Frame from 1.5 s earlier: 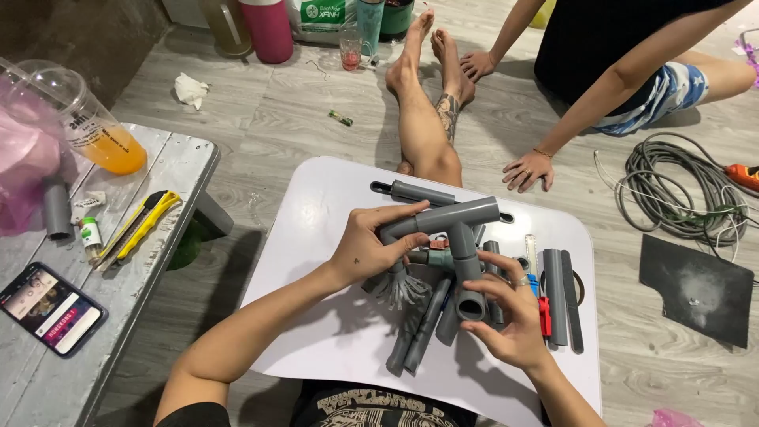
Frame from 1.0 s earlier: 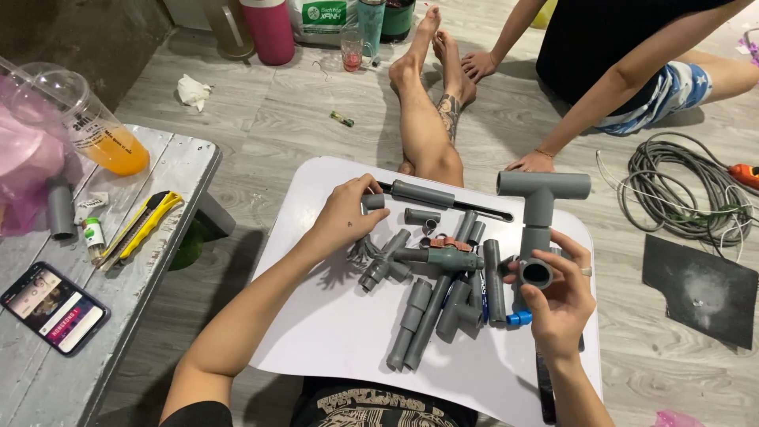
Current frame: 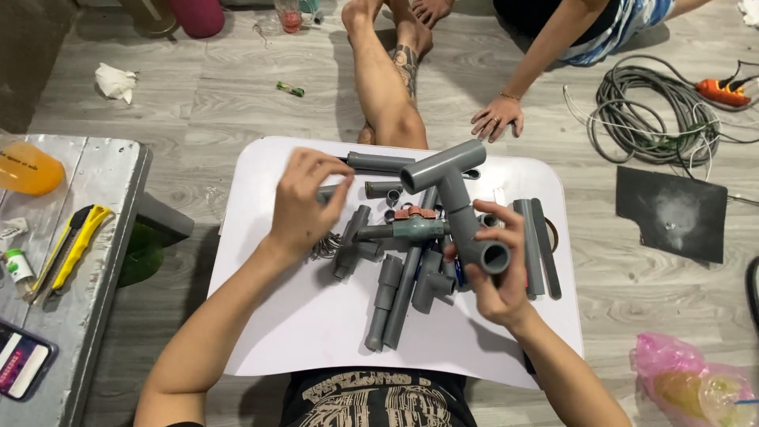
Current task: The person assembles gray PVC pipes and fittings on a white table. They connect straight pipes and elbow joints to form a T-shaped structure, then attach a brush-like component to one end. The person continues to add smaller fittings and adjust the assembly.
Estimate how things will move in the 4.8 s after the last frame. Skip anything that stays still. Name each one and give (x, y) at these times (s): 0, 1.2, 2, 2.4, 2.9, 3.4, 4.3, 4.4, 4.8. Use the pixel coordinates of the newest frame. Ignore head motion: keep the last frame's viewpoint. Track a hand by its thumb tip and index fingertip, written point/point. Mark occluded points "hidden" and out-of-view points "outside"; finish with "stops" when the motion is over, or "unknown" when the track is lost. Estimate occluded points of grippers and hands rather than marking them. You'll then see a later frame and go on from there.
gray PVC double-tee assembly: (458, 204) (350, 205) (360, 229) (396, 287) (423, 258) (424, 271) (427, 274) stops
long gray PVC pipe: (528, 247) (522, 226) (519, 230) (506, 243) stops
left hand: (348, 174)/(351, 174) (348, 181)/(364, 213) (362, 208)/(377, 247) (407, 301)/(422, 277) (391, 334)/(407, 227) (406, 281)/(425, 254) (400, 288)/(425, 260) (402, 289)/(428, 260) (403, 293)/(428, 263)
right hand: (466, 260)/(474, 235) (519, 218)/(535, 205) (515, 225)/(534, 209) (486, 263)/(478, 232) (462, 267)/(462, 232) (415, 297)/(426, 249) (425, 288)/(432, 256) (425, 289)/(431, 257) (421, 295)/(431, 261)

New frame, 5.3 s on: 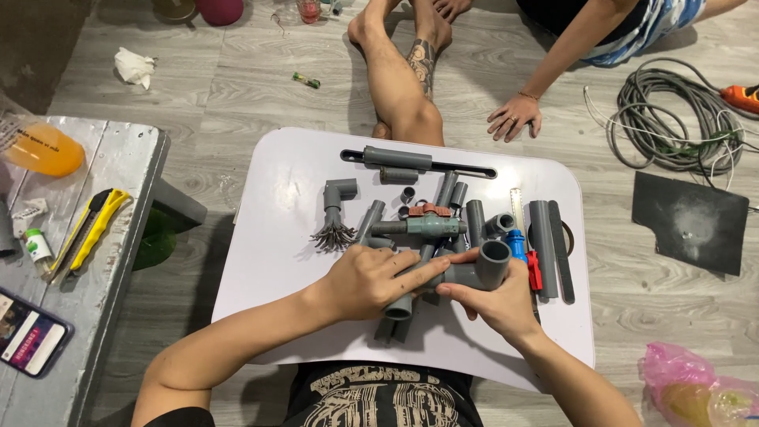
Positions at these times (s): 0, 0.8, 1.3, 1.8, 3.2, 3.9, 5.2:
gray PVC double-tee assembly: (445, 275) (446, 279) (443, 273) (446, 278) (402, 178) (397, 178) (385, 198)
long gray PVC pipe: (543, 249) (543, 249) (543, 249) (543, 249) (553, 228) (492, 264) (459, 293)
left hand: (420, 287)/(445, 261) (424, 292)/(448, 263) (422, 286)/(445, 258) (424, 290)/(448, 261) (372, 215)/(395, 163) (382, 222)/(396, 167) (413, 269)/(398, 176)
right hand: (440, 290)/(449, 257) (437, 295)/(449, 259) (441, 289)/(449, 257) (440, 293)/(451, 260) (561, 205)/(554, 186) (486, 260)/(467, 230) (453, 284)/(438, 233)

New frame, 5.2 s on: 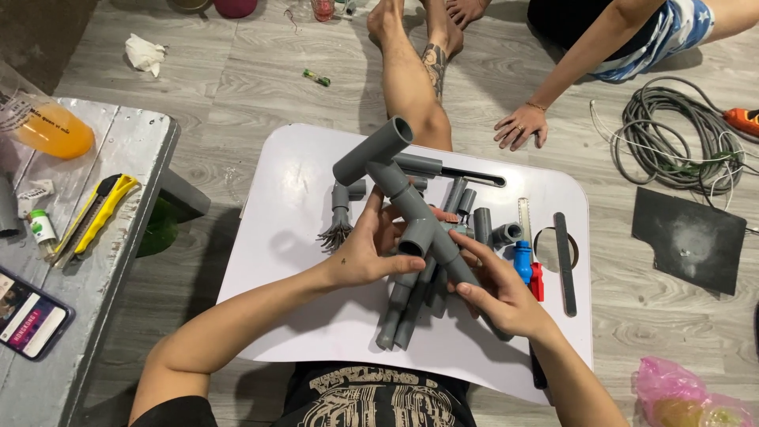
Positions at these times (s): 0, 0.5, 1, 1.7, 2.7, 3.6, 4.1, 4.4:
gray PVC double-tee assembly: (401, 196) (398, 202) (401, 208) (505, 176) (572, 158) (598, 153) (603, 153) (604, 155)
long gray PVC pipe: (474, 294) (485, 251) (486, 260) (514, 285) (535, 276) (541, 279) (547, 277) (548, 279)
gray straight PVC pipe: (483, 225) (483, 225) (483, 225) (483, 225) (483, 225) (483, 225) (504, 220) (504, 218)
left hand: (426, 268)/(415, 174) (435, 255)/(420, 188) (439, 265)/(424, 201) (409, 222)/(417, 206) (412, 235)/(415, 245) (474, 247)/(485, 252) (502, 255)/(498, 274) (518, 264)/(519, 274)
right hand: (463, 285)/(451, 233) (469, 257)/(477, 228) (465, 264)/(475, 246) (504, 247)/(516, 216) (546, 226)/(540, 201) (564, 224)/(560, 200) (569, 222)/(565, 197) (573, 223)/(569, 199)

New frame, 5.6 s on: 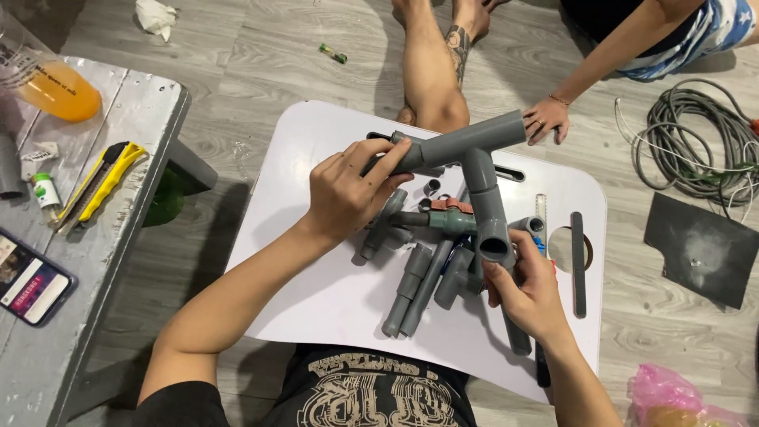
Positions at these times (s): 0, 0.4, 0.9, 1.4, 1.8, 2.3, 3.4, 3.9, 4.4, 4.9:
gray PVC double-tee assembly: (484, 196) (477, 192) (471, 197) (456, 216) (452, 217) (447, 219) (380, 170) (372, 174) (376, 177) (400, 220)
long gray PVC pipe: (512, 318) (506, 317) (503, 319) (495, 340) (497, 345) (490, 356) (399, 326) (372, 327) (370, 332) (370, 366)
gray straight PVC pipe: (389, 161) (386, 161) (376, 168) (359, 183) (353, 188) (342, 194) (277, 142) (271, 136) (278, 139) (305, 160)
gray PVC pipe with narrow tip: (407, 139) (407, 139) (407, 139) (407, 139) (407, 139) (407, 139) (407, 139) (426, 148) (445, 140) (556, 224)
left hand: (409, 169)/(409, 138) (409, 171)/(407, 139) (406, 170)/(404, 139) (414, 186)/(404, 140) (403, 184)/(393, 152) (409, 184)/(394, 153) (371, 126)/(358, 97) (358, 118)/(358, 102) (360, 124)/(363, 113) (396, 165)/(397, 150)
right hand: (490, 261)/(484, 239) (482, 263)/(478, 239) (477, 264)/(474, 239) (462, 283)/(459, 254) (462, 294)/(459, 256) (454, 297)/(450, 262) (440, 364)/(418, 304) (466, 157)/(461, 148) (458, 158)/(458, 136) (533, 218)/(554, 196)

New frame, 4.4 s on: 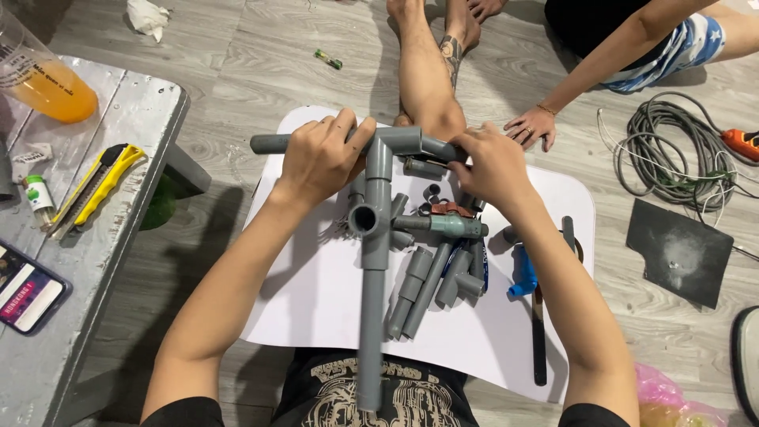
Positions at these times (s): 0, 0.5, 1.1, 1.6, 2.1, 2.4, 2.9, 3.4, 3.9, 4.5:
gray PVC double-tee assembly: (378, 184) (403, 227) (408, 241) (409, 242) (419, 242) (424, 246) (426, 250) (426, 251) (371, 203) (328, 164)
long gray PVC pipe: (371, 338) (373, 372) (369, 378) (366, 376) (371, 372) (374, 373) (376, 376) (377, 378) (306, 357) (287, 314)
gray straight PVC pipe: (285, 144) (313, 165) (325, 167) (326, 169) (342, 165) (344, 163) (346, 165) (343, 164) (290, 134) (255, 113)
gray PVC pipe with narrow tip: (444, 149) (566, 233) (508, 226) (509, 234) (515, 235) (519, 235) (522, 240) (520, 240) (484, 185) (420, 127)
left hand: (364, 131)/(367, 120) (400, 173)/(401, 157) (414, 189)/(410, 177) (415, 192)/(414, 181) (423, 192)/(439, 183) (427, 189)/(446, 183) (433, 193)/(453, 185) (435, 192)/(455, 186) (373, 141)/(396, 131) (328, 104)/(341, 96)
right hand: (455, 167)/(456, 145) (535, 227)/(556, 207) (490, 226)/(485, 206) (486, 229)/(481, 217) (483, 234)/(482, 213) (485, 235)/(486, 214) (490, 238)/(490, 218) (486, 238)/(488, 216) (579, 202)/(538, 181) (406, 265)/(377, 203)

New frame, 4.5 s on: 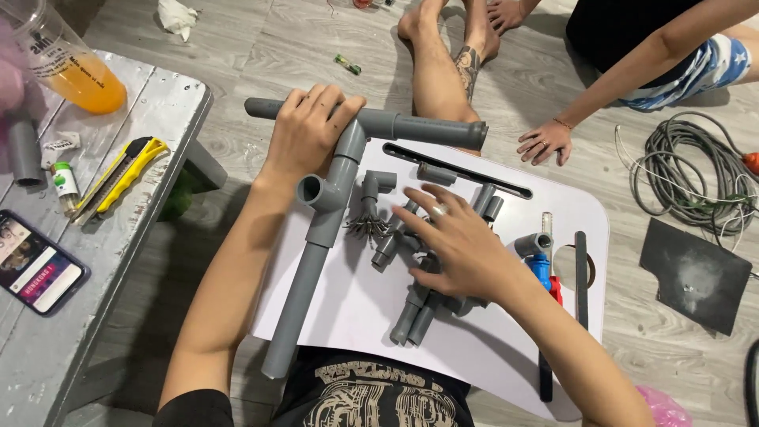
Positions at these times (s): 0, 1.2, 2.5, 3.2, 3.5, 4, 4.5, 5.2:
gray PVC double-tee assembly: (345, 164) (359, 162) (396, 185) (405, 180) stops
gray elbow with brush end: (369, 204) (386, 254) (493, 256) (472, 265) (465, 267) (446, 276) stops
long gray PVC pipe: (296, 308) (333, 280) (368, 294) (378, 302) stops
gray straight PVC pipe: (277, 110) (287, 117) (332, 136) (337, 143) stops
gray PVC pipe with narrow tip: (439, 132) (432, 140) (458, 172) stops
slim gray tee fitting with metal end: (391, 240) (399, 226) (495, 229) (480, 248) (473, 258) (471, 275) (474, 274) (484, 253)
green valve with red handle: (472, 231) (472, 231) (472, 231) (467, 219) (464, 220) (459, 220) (457, 217) (453, 218)
left hand: (349, 104)/(361, 97) (346, 129)/(367, 115) (390, 157)/(411, 135) (440, 238)/(443, 232) (438, 238)/(438, 233) (431, 236)/(431, 232) (426, 237)/(433, 230) (441, 241)/(429, 230)
right hand: (416, 268)/(391, 205) (407, 268)/(359, 233) (472, 286)/(473, 233) (464, 290)/(450, 236) (464, 287)/(452, 235) (468, 298)/(461, 246) (461, 281)/(466, 257) (483, 268)/(499, 247)

